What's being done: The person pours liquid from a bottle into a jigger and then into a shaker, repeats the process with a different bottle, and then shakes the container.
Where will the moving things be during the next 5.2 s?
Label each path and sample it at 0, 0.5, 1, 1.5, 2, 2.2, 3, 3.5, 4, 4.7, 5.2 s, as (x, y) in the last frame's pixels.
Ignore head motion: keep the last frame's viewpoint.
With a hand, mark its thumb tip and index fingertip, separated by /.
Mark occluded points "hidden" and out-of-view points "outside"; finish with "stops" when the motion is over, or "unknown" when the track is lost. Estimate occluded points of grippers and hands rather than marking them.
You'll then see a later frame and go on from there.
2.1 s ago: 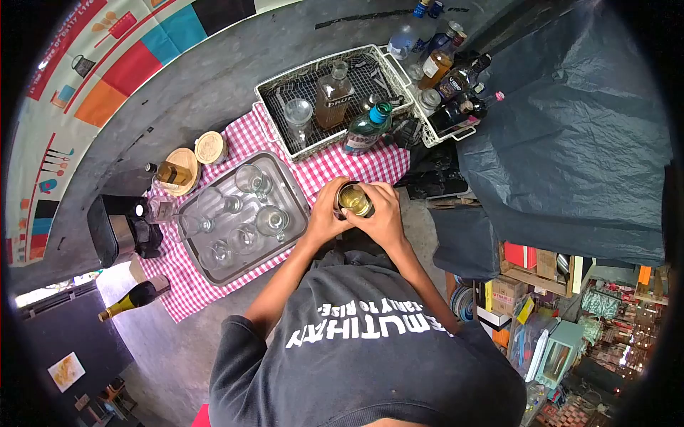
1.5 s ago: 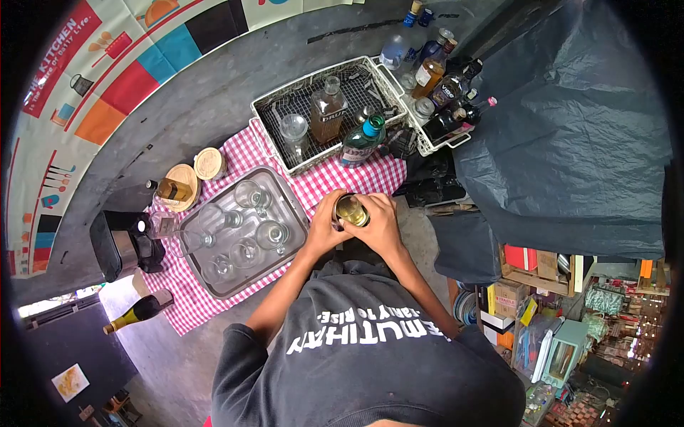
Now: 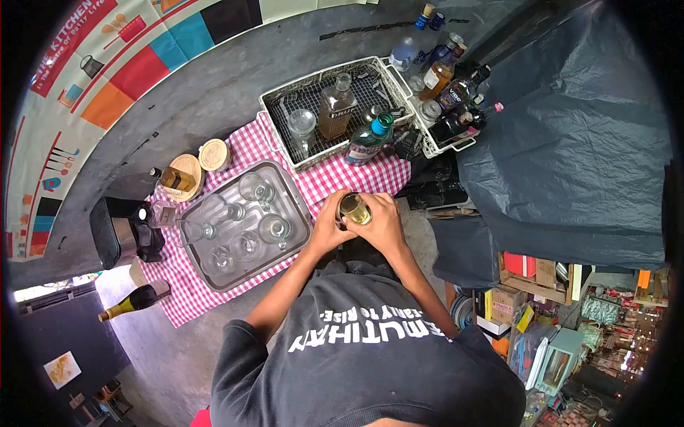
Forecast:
clear shot glass: (357, 209) (357, 209) (354, 207) (351, 205) (352, 206) (354, 206) (355, 205) (355, 203) (355, 205) (363, 208) (382, 200)
metal shaker cup: (346, 208) (346, 208) (343, 206) (341, 204) (342, 206) (343, 207) (345, 206) (344, 204) (343, 199) (343, 199) (335, 192)
left hand: (361, 229)/(347, 191) (359, 228)/(347, 191) (357, 228)/(344, 188) (354, 227)/(343, 188) (353, 229)/(345, 189) (354, 229)/(346, 189) (357, 228)/(346, 187) (356, 225)/(345, 186) (355, 219)/(338, 181) (356, 219)/(335, 181) (348, 207)/(323, 179)
right hand: (348, 220)/(359, 200) (348, 219)/(360, 201) (347, 217)/(357, 199) (345, 215)/(356, 199) (346, 217)/(357, 201) (347, 217)/(358, 201) (350, 216)/(360, 198) (348, 215)/(360, 200) (348, 218)/(363, 202) (355, 218)/(372, 207) (371, 208)/(382, 197)

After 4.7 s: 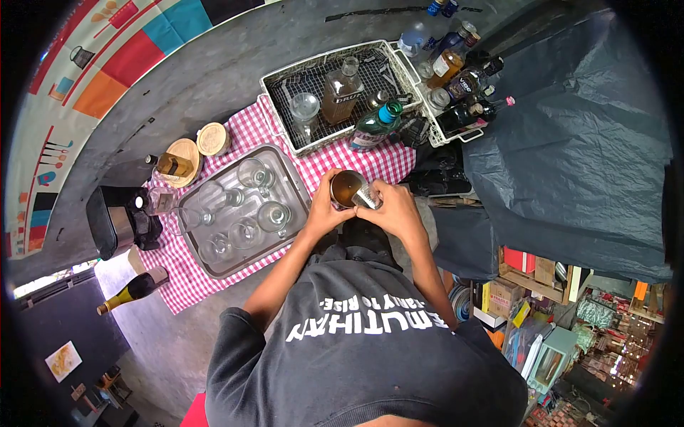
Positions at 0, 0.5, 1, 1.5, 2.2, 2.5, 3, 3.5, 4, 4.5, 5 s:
clear shot glass: (367, 199) (386, 191) (394, 184) (386, 175) (378, 167) (376, 172) (342, 186) (340, 164) (343, 154) (348, 152) (342, 155)
metal shaker cup: (346, 189) (338, 180) (326, 165) (325, 161) (326, 156) stops
left hand: (359, 209)/(339, 169) (351, 196)/(325, 166) (336, 177)/(313, 152) (336, 174)/(309, 149) (383, 187)/(364, 158) (384, 184)/(367, 160) (351, 193)/(336, 172) (351, 172)/(336, 153) (358, 155)/(337, 143) (363, 156)/(341, 143) (357, 155)/(334, 145)
right hand: (359, 210)/(377, 198) (375, 199)/(386, 187) (382, 190)/(392, 180) (376, 185)/(384, 169) (375, 181)/(373, 156) (373, 185)/(378, 160) (390, 175)/(391, 161) (382, 143)/(395, 101) (378, 145)/(374, 103) (378, 145)/(368, 93) (375, 147)/(363, 121)

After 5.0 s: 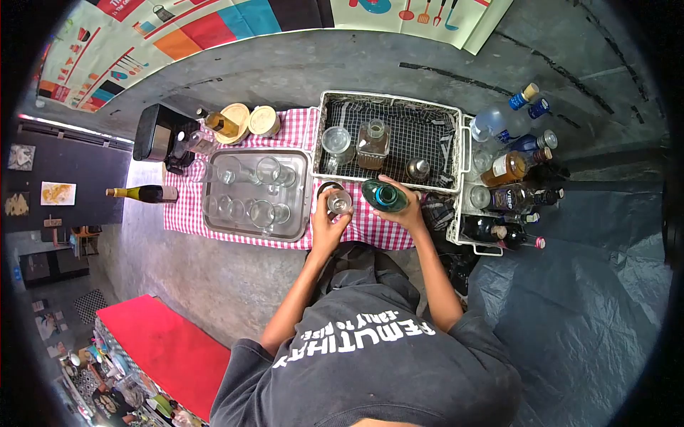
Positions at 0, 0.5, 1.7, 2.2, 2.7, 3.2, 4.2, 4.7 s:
clear shot glass: (339, 203) (334, 199) (363, 208) (366, 212) (364, 212) (366, 216) stops
green bottle with blue neck: (384, 196) (385, 204) (397, 250) (400, 254) (401, 253) (404, 256) stops
left hand: (351, 211)/(338, 190) (348, 208)/(333, 185) (376, 220)/(365, 196) (376, 224)/(368, 198) (371, 223)/(365, 198) (366, 227)/(367, 201) stops
right hand: (374, 212)/(380, 182) (370, 221)/(383, 195) (387, 269)/(399, 242) (391, 271)/(401, 248) (391, 270)/(401, 249) stops

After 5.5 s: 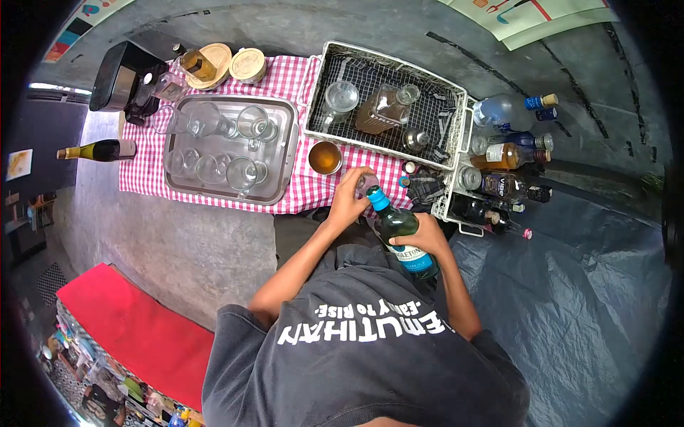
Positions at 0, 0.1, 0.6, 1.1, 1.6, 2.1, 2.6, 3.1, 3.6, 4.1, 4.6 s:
clear shot glass: (367, 185) (367, 185) (368, 187) (369, 187) (370, 188) (371, 188) (370, 186) (370, 185) (370, 187) (369, 181) (346, 173)
green bottle with blue neck: (402, 232) (402, 232) (404, 233) (405, 234) (406, 233) (406, 232) (407, 232) (407, 232) (408, 233) (407, 228) (412, 200)
left hand: (367, 196)/(371, 172) (367, 197)/(371, 172) (369, 198)/(373, 174) (370, 198)/(373, 174) (372, 198)/(375, 176) (372, 198)/(375, 176) (371, 196)/(375, 174) (372, 196)/(375, 173) (372, 198)/(375, 175) (375, 193)/(374, 168) (365, 182)/(344, 161)

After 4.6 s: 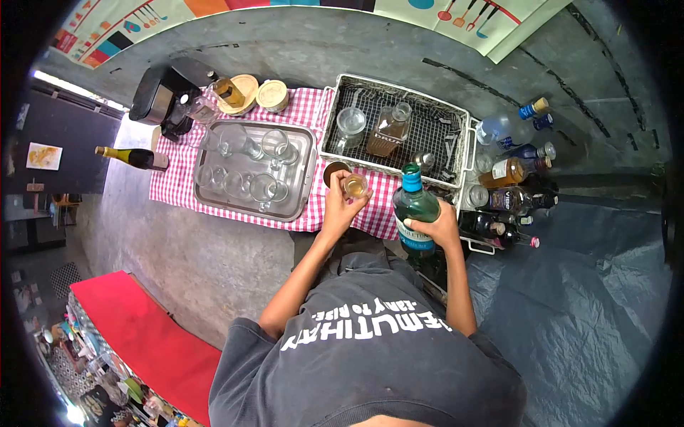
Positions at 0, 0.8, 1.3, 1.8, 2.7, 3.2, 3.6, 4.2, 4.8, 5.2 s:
clear shot glass: (354, 187) (338, 187) (343, 188) (353, 192) (353, 206) (348, 205) (347, 206) (363, 204) stops
metal shaker cup: (336, 173) (336, 173) (336, 173) (336, 173) (336, 173) (336, 173) (336, 173) (338, 176) (337, 178) (334, 187)
green bottle with blue neck: (415, 210) (391, 175) stops
left hand: (371, 195)/(352, 176) (353, 196)/(335, 175) (356, 197)/(342, 174) (363, 204)/(353, 178) (357, 220)/(353, 192) (351, 220)/(348, 188) (348, 216)/(346, 189) (342, 196)/(318, 167) (349, 191)/(333, 166) (345, 202)/(322, 174)
right hand: (407, 224)/(415, 204) (385, 193)/(391, 166) (387, 195)/(394, 164) (388, 197)/(414, 158) (357, 223)/(360, 194) (349, 220)/(356, 194) (348, 218)/(351, 194) (351, 217)/(364, 193) stops

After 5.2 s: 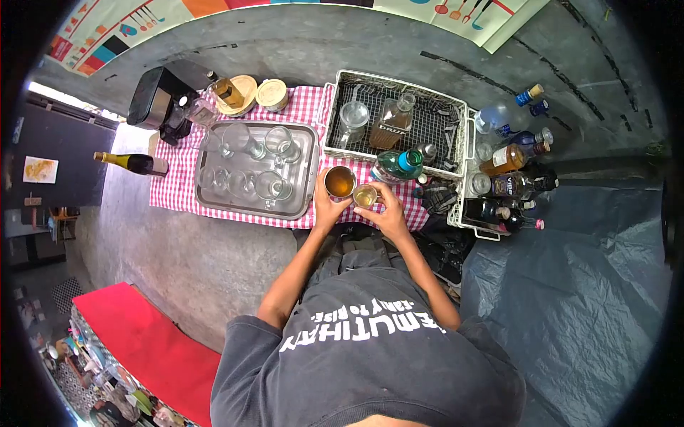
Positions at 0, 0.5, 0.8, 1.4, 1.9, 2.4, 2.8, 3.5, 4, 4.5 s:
metal shaker cup: (340, 181) (347, 191) (350, 192) (353, 195) (352, 198) (349, 201) stops
left hand: (351, 195)/(327, 168) (360, 208)/(339, 177) (362, 208)/(341, 178) (365, 210)/(345, 181) (364, 212)/(345, 183) stops

